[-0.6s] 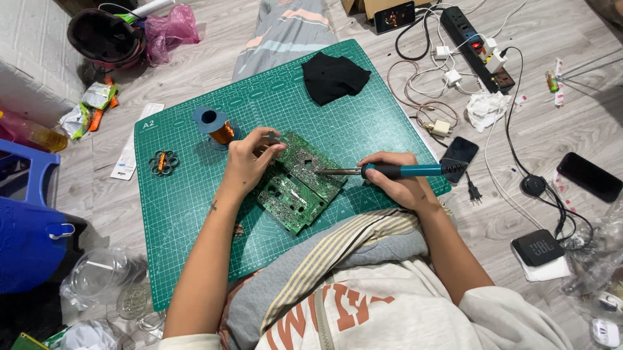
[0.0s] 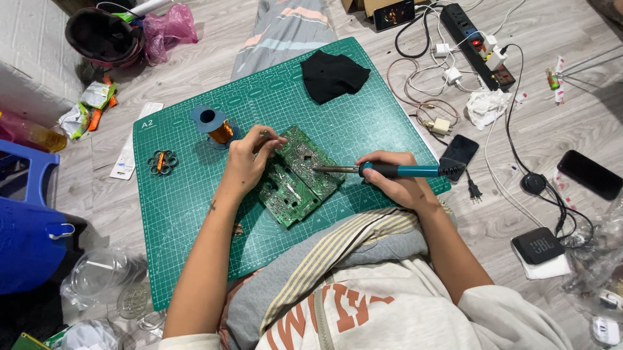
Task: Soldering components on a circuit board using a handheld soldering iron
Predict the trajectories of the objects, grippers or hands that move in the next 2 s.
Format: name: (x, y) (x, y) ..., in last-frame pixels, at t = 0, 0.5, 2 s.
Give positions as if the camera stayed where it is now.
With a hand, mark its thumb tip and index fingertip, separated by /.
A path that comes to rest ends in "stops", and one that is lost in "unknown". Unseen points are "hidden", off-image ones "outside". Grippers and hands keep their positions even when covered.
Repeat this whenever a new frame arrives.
left hand: (276, 139)/(276, 137) (271, 136)/(268, 116) (383, 273)/(401, 245)

